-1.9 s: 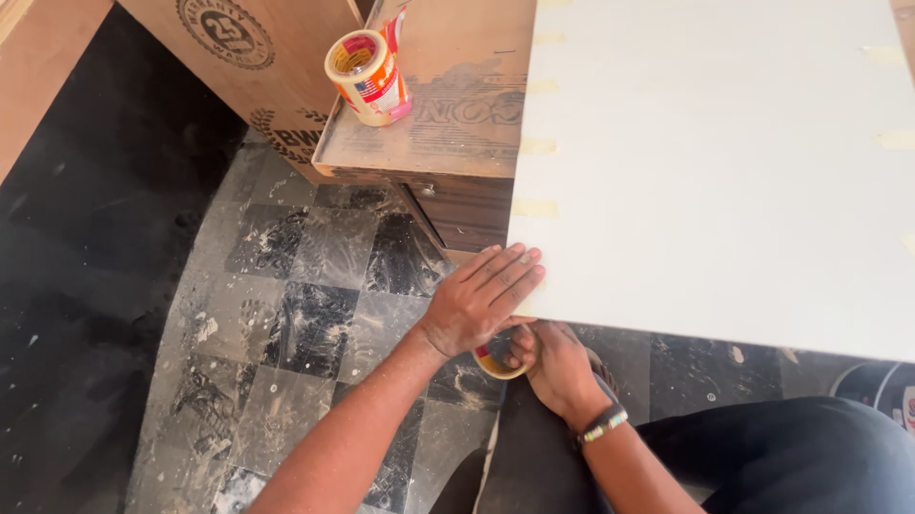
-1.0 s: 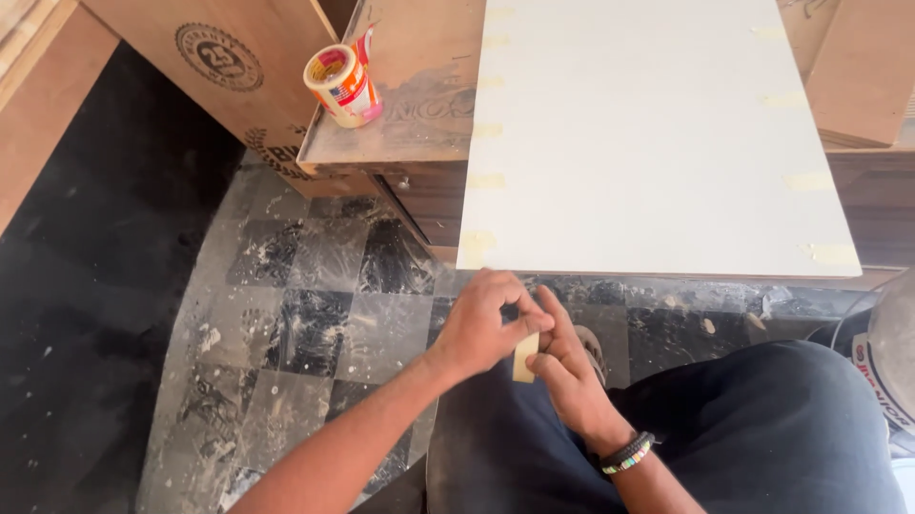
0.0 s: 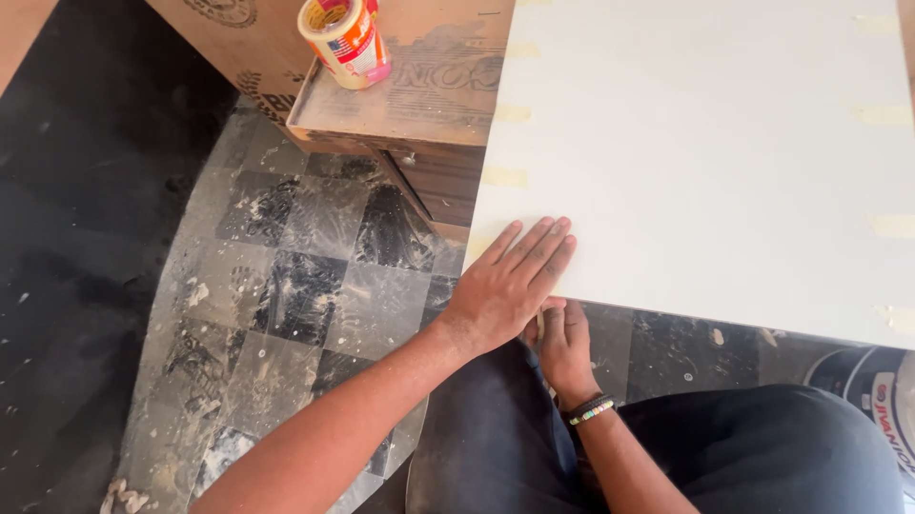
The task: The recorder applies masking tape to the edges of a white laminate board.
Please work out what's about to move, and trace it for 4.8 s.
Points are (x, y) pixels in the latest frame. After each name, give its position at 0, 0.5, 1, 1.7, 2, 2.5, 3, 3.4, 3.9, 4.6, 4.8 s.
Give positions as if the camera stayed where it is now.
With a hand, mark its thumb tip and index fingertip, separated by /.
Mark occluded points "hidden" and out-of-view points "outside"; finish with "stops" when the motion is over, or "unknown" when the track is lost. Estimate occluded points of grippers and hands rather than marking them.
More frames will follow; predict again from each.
single masking tape roll: (535, 328) (544, 345) (585, 362) (594, 328) (592, 332) (614, 350) (665, 352) (669, 328) (645, 334) (638, 367) (706, 375)
left hand: (565, 301)/(567, 234) (556, 278)/(570, 236) (601, 328)/(584, 323) (629, 291)/(632, 261) (623, 307)/(641, 251) (619, 279)/(640, 245) (690, 321)/(673, 318) (705, 249)/(684, 236) (705, 323)/(718, 238) (676, 282)/(712, 250) (737, 350)/(735, 270)
right hand: (550, 297)/(532, 306) (568, 313)/(552, 298) (586, 369)/(607, 301) (609, 306)/(591, 308) (606, 307)/(587, 312) (639, 320)/(618, 307) (666, 357)/(679, 291) (678, 305)/(656, 301) (665, 308)/(649, 300) (662, 328)/(643, 333) (713, 364)/(721, 319)

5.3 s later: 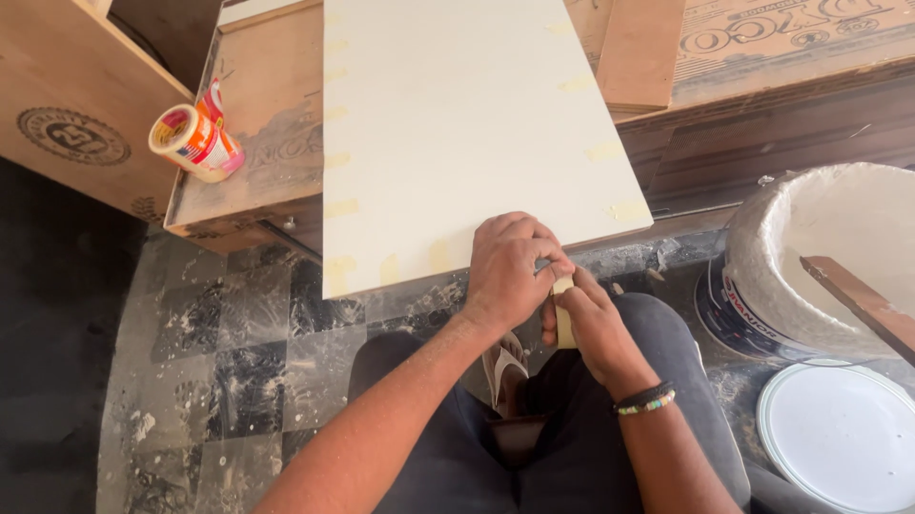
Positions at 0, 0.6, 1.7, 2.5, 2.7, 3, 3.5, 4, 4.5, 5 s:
white laminate board: (460, 103) (460, 103) (460, 103) (460, 103) (460, 103) (460, 103) (460, 103) (460, 103) (460, 103) (459, 142)
single masking tape roll: (563, 317) hidden (629, 315) (625, 303) (624, 314) (623, 304) (607, 304) (625, 299) (642, 275) hidden
left hand: (571, 265)/(559, 269) (588, 271)/(577, 217) (645, 303)/(625, 272) (639, 226)/(635, 200) (647, 252)/(638, 194) (631, 255)/(634, 193) (626, 250)/(627, 201) (602, 268)/(613, 214) (563, 337)/(551, 273) (359, 135)/(339, 162)
right hand: (563, 291)/(546, 263) (573, 270)/(563, 267) (632, 313)/(658, 262) (637, 267)/(621, 269) (629, 261)/(615, 275) (630, 261)/(611, 271) (628, 259)/(620, 266) (656, 251)/(623, 256) (659, 233)/(646, 228) (647, 209)/(662, 209)

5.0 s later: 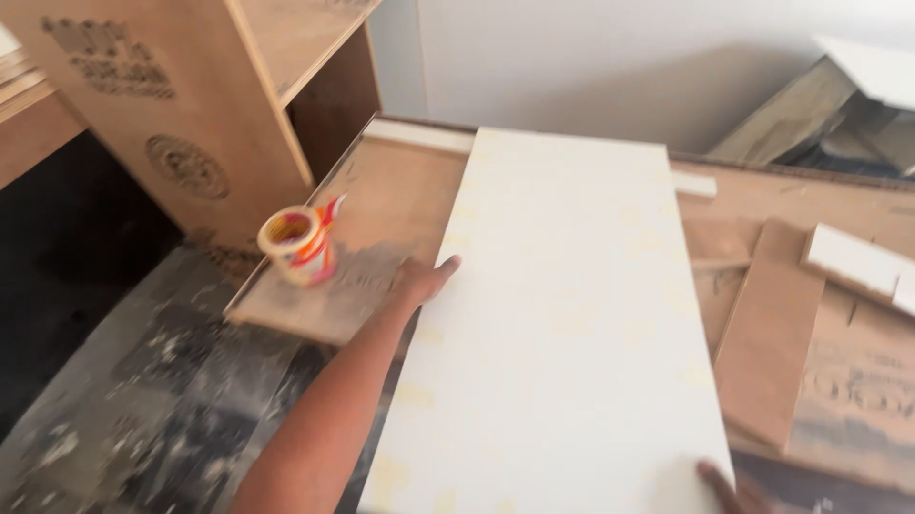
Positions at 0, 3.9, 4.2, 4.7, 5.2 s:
white laminate board: (560, 321) (559, 303) (554, 327) (574, 299) (571, 288)
left hand: (460, 261)/(422, 269) (338, 293)/(341, 301) (440, 217)/(413, 237) (494, 211)/(455, 227) (485, 316)/(467, 277)

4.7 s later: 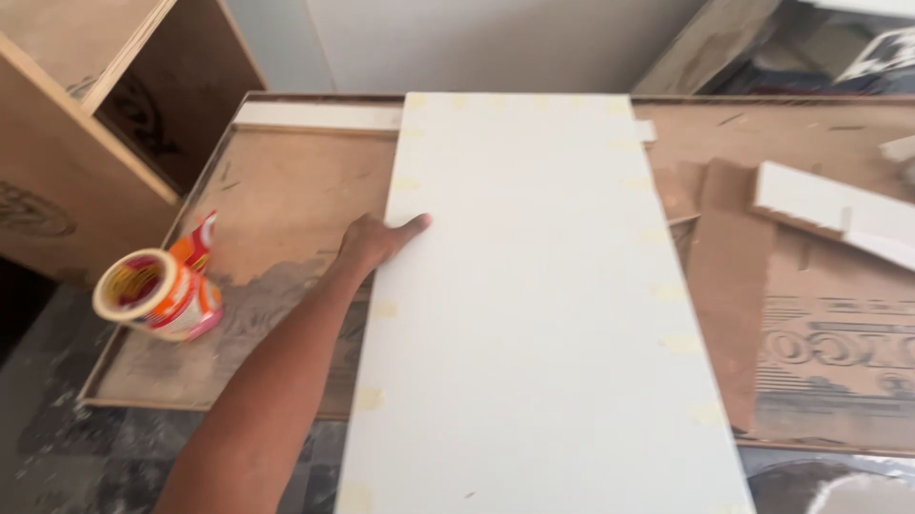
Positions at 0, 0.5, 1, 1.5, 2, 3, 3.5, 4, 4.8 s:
white laminate board: (532, 307) (527, 318) (562, 327) stops
left hand: (426, 221)/(384, 241) (425, 383)/(397, 331) outside outside outside outside outside outside outside/(529, 506)

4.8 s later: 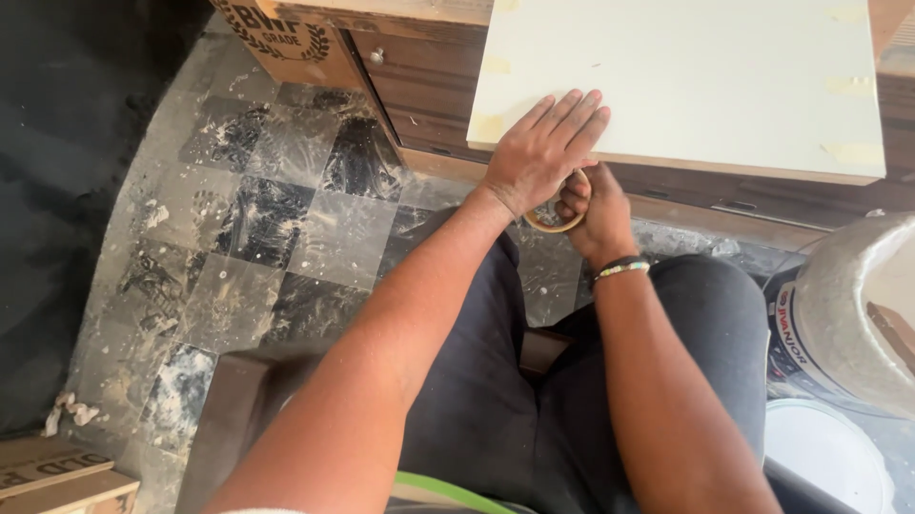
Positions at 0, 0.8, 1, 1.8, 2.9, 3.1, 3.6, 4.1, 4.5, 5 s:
single masking tape roll: (555, 201) (653, 233) (640, 214) (609, 213) (681, 224) (677, 231) (658, 240) (668, 249) (754, 254) (733, 242)
left hand: (595, 155)/(605, 104) (685, 147)/(673, 155) (681, 121)/(668, 118) (650, 163)/(664, 108) (713, 154)/(698, 152) (712, 144)/(697, 147) (706, 202)/(723, 135) (723, 181)/(750, 142) (798, 240)/(783, 196) (809, 174)/(787, 169)
right hand: (589, 162)/(579, 166) (658, 190)/(644, 186) (668, 182)/(646, 183) (647, 173)/(633, 184) (698, 196)/(681, 187) (694, 200)/(665, 208) (679, 206)/(658, 208) (719, 212)/(703, 206) (762, 245)/(803, 207) (769, 213)/(742, 211)

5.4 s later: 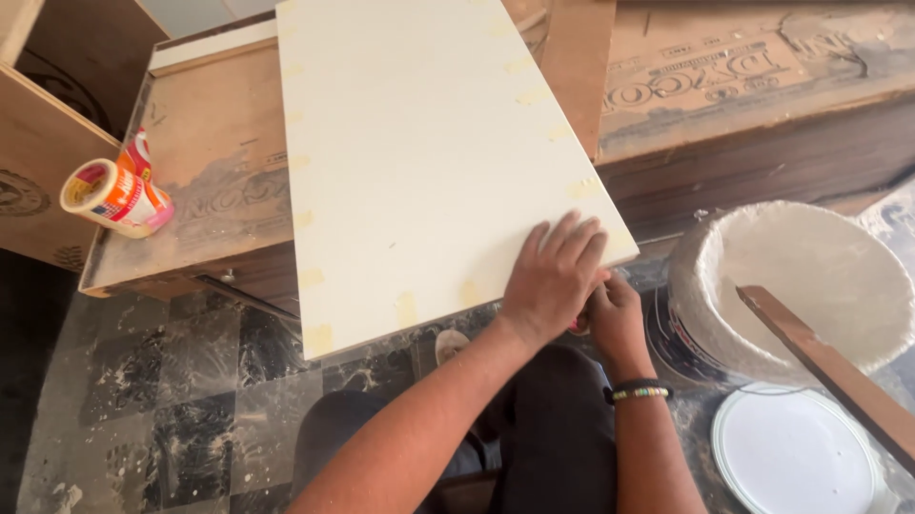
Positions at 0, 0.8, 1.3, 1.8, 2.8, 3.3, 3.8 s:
single masking tape roll: (580, 317) (583, 329) (624, 317) (625, 336) (620, 329) (711, 267) hidden
left hand: (612, 275)/(601, 236) (592, 268)/(589, 230) (650, 299)/(633, 284) (646, 253)/(630, 254) (637, 275)/(638, 224) (588, 305)/(536, 229) (438, 97)/(391, 82)
right hand: (592, 279)/(578, 284) (605, 292)/(598, 298) (637, 295)/(631, 266) (635, 291)/(618, 304) (649, 296)/(636, 290) (752, 231)/(728, 233) (752, 179)/(758, 161)

